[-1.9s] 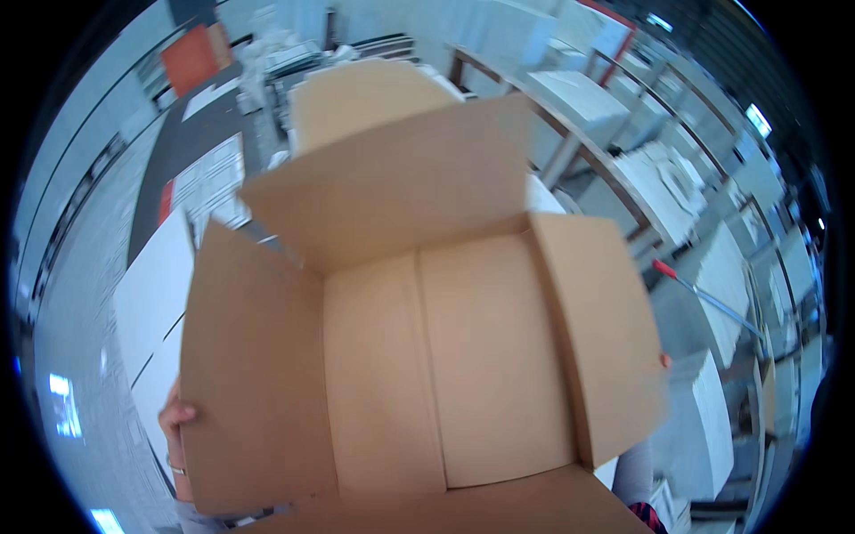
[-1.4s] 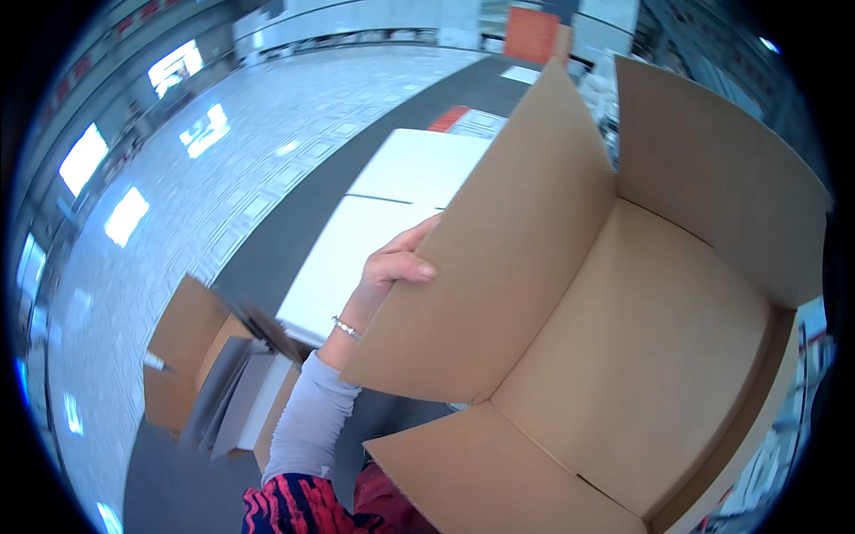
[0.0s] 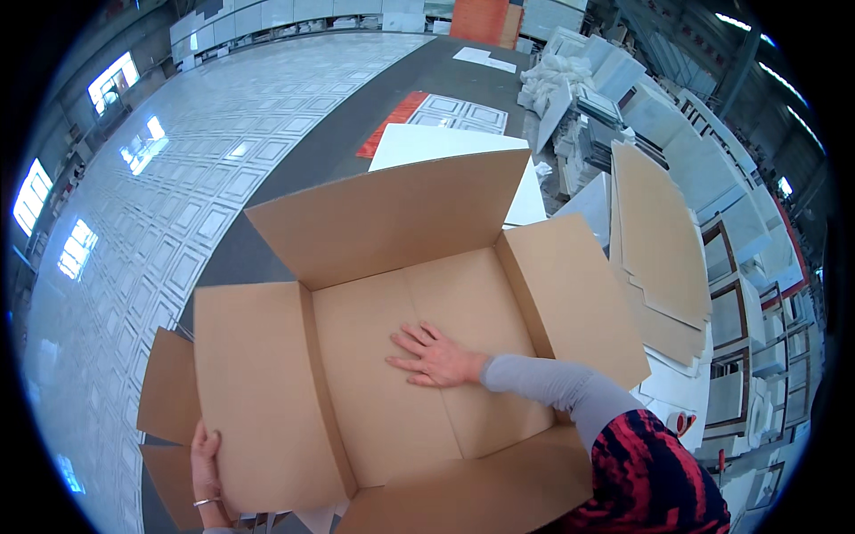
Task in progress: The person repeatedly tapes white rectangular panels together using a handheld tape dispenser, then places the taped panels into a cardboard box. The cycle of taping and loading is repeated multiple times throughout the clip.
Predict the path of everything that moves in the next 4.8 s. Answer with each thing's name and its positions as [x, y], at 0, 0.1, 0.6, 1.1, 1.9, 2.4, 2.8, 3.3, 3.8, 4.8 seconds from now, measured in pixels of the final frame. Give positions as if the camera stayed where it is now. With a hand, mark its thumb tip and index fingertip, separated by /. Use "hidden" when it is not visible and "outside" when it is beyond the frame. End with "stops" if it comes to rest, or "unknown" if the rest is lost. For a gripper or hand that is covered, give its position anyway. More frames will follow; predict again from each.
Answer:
white cardboard box with brown interior: [421, 360] [426, 359] [416, 368] [402, 352] [399, 203] [538, 195] [534, 245] [538, 243] [474, 264] [120, 325]
left hand: [222, 435]/[220, 416] [236, 442]/[226, 427] outside outside [95, 298]/[83, 277] [297, 279]/[298, 263] [305, 306]/[308, 288] [273, 233]/[303, 234] [258, 271]/[276, 272] unknown
right hand: [411, 379]/[391, 358] [412, 377]/[392, 357] [405, 363]/[381, 342] [362, 194]/[355, 164] outside [610, 111]/[608, 118] [625, 240]/[606, 245] [668, 288]/[643, 276] [659, 303]/[636, 294] [469, 120]/[461, 98]

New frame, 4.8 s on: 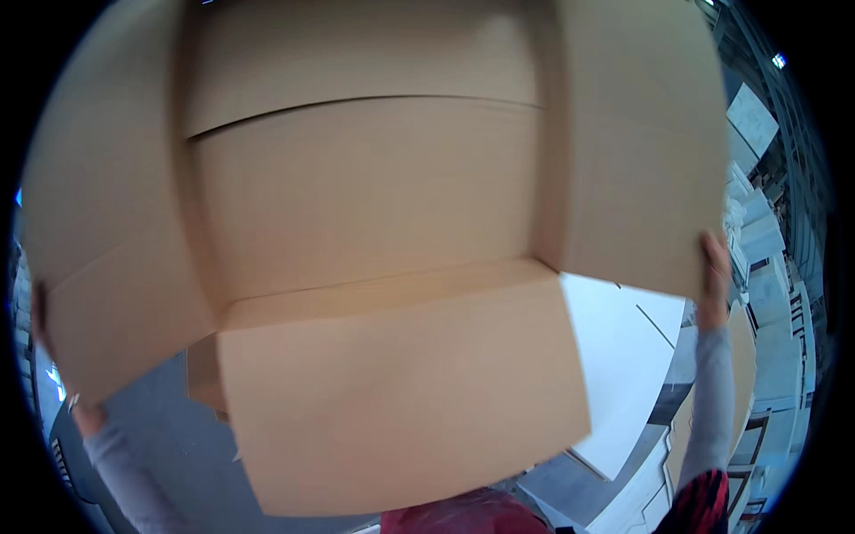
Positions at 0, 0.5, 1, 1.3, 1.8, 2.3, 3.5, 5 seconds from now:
white cardboard box with brown interior: [374, 187] [308, 306] [319, 345] [323, 337] [339, 352] [345, 328] [355, 353] hidden
white cardboard box with brown interior: [625, 354] [625, 354] [625, 354] [625, 354] [625, 354] [625, 354] [693, 376] hidden
left hand: [48, 292]/[52, 270] [135, 365]/[141, 359] [284, 387]/[276, 362] [342, 367]/[325, 337] [349, 387]/[331, 361] [336, 334]/[329, 321] [508, 399]/[501, 380] [707, 469]/[712, 460]
right hand: [706, 234]/[701, 209] [472, 223]/[470, 214] [473, 282]/[478, 250] [464, 347]/[464, 319] [461, 512]/[455, 499] [575, 482]/[582, 468] [626, 466]/[643, 463] unknown

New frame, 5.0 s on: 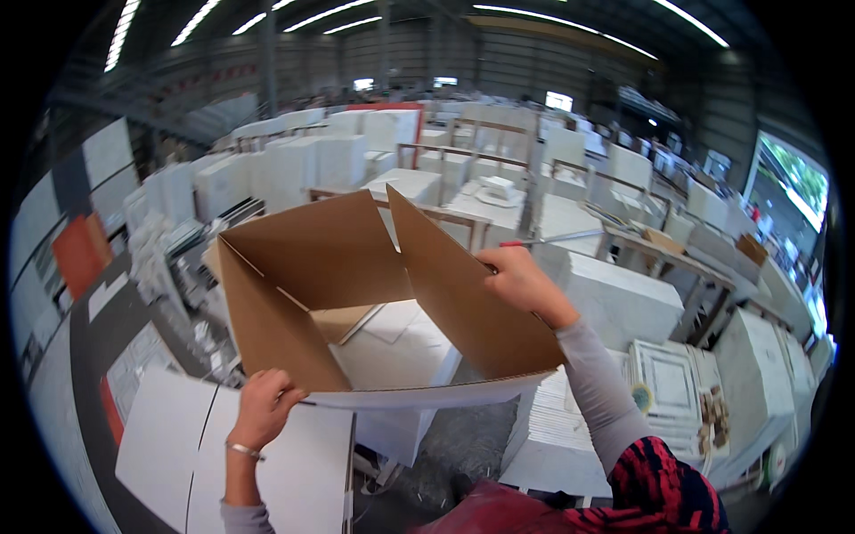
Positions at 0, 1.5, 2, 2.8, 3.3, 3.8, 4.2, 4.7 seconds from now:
white cardboard box with brown interior: [381, 307] [442, 320] [434, 328] [450, 327] [454, 340] [426, 325] [429, 333] [408, 336]
left hand: [301, 395]/[289, 395] [385, 351]/[392, 335] [379, 348]/[387, 333] [393, 383]/[375, 338] [440, 402]/[423, 371] [420, 386]/[409, 366] [443, 418]/[420, 387] [390, 408]/[383, 415]
right hand: [488, 277]/[476, 267] [482, 249]/[472, 243] [474, 270]/[457, 259] [462, 350]/[442, 316] [596, 275]/[591, 266] [443, 303]/[443, 285] [425, 296]/[431, 273] [397, 275]/[411, 254]

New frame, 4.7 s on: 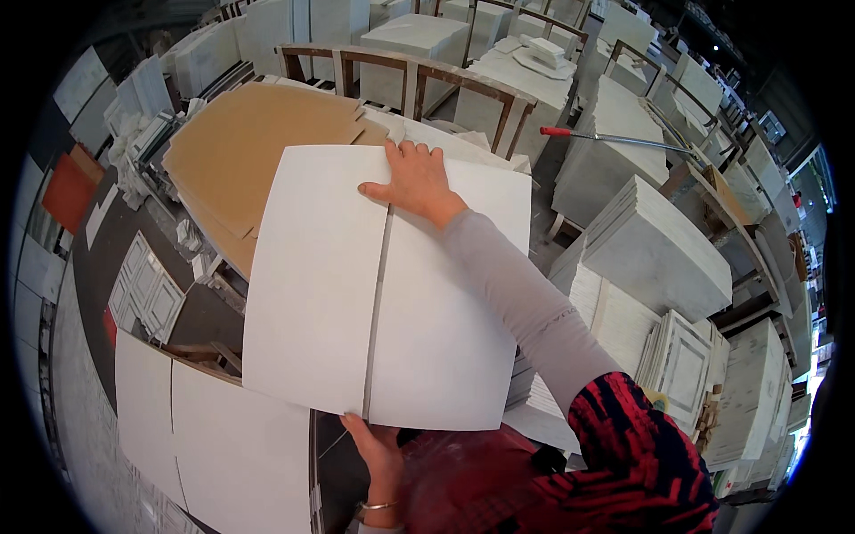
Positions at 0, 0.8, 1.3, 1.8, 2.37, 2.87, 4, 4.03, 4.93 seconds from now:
white cardboard box with brown interior: [381, 287] [415, 312] [415, 309] [431, 307] [431, 285] [419, 279] [416, 296] stops
red handheld tape dispenser: [452, 222] [452, 222] [452, 222] [452, 222] [460, 194] [457, 201] [404, 277] [405, 278] [395, 263]
left hand: [347, 413]/[345, 399] [286, 310]/[289, 294] [286, 320]/[280, 299] [364, 328]/[360, 292] [354, 331]/[348, 297] [355, 337]/[349, 303] [373, 288]/[375, 264] [370, 288]/[370, 267] [267, 292]/[276, 309]
right hand: [365, 190]/[393, 149] [524, 282]/[550, 282] [422, 184]/[441, 174] [424, 200]/[443, 192] [467, 203]/[475, 197] [457, 210]/[458, 201] [438, 291]/[393, 257] [439, 291]/[395, 257] [428, 287]/[381, 259]

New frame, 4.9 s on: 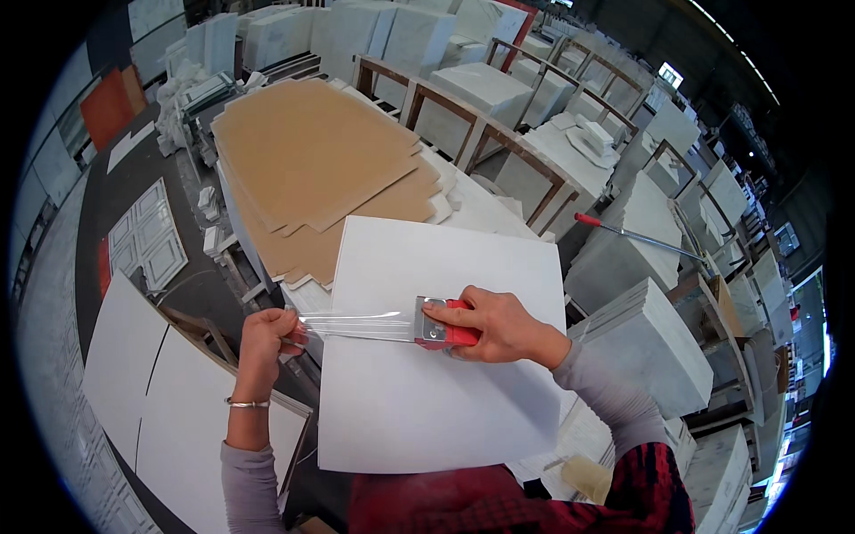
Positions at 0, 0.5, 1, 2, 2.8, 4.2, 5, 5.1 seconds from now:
white cardboard box with brown interior: [441, 347] [435, 347] [444, 352] [471, 339] [482, 330] [403, 328] [410, 348] [416, 336]
red handheld tape dispenser: [442, 323] [415, 330] [420, 338] [586, 335] [586, 347] [540, 243] [496, 231] [496, 231]
left hand: [294, 307]/[299, 326] [314, 332]/[319, 347] [352, 283]/[344, 259] [368, 293]/[363, 262] [500, 388]/[519, 359] [536, 407]/[520, 397] [550, 393]/[554, 371] [511, 362]/[514, 329]
right hand: [453, 347]/[421, 312] [443, 345]/[402, 322] [439, 355]/[400, 333] [565, 367]/[552, 342] [566, 376]/[552, 360] [514, 268]/[524, 250] [540, 273]/[540, 270] [557, 296]/[552, 290]

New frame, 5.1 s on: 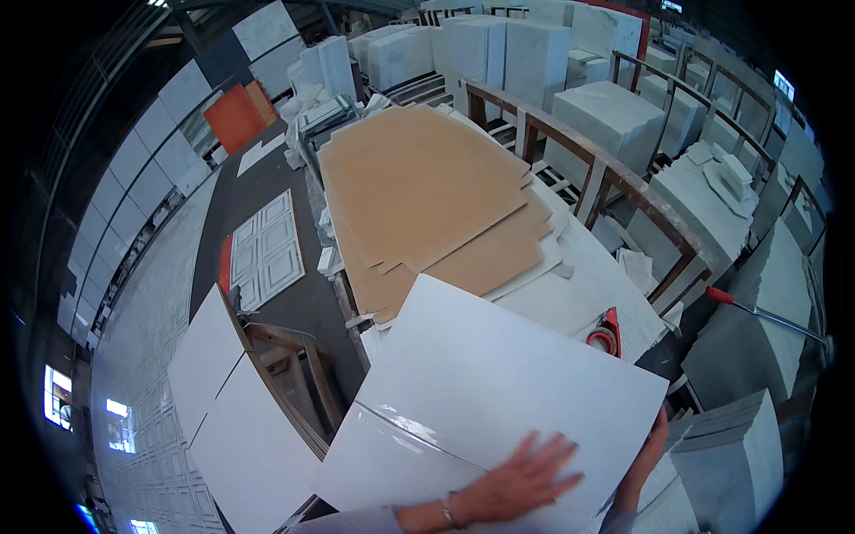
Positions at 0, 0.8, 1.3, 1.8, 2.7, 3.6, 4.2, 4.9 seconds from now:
white cardboard box with brown interior: [488, 421] [485, 413] [363, 297] [371, 417] [341, 447] [474, 399] [300, 358] [239, 463]
left hand: [551, 503]/[570, 472] [343, 434]/[361, 363] [172, 370]/[205, 307] [262, 411]/[308, 392] [208, 479]/[218, 422] [300, 403]/[307, 397] [157, 445]/[166, 428] outside
right hand: [656, 419]/[657, 402] [591, 446]/[603, 412] [556, 448]/[571, 407] [581, 459]/[594, 417] [632, 520]/[655, 446] [640, 472]/[661, 448] [687, 362]/[688, 329] [412, 345]/[400, 309]

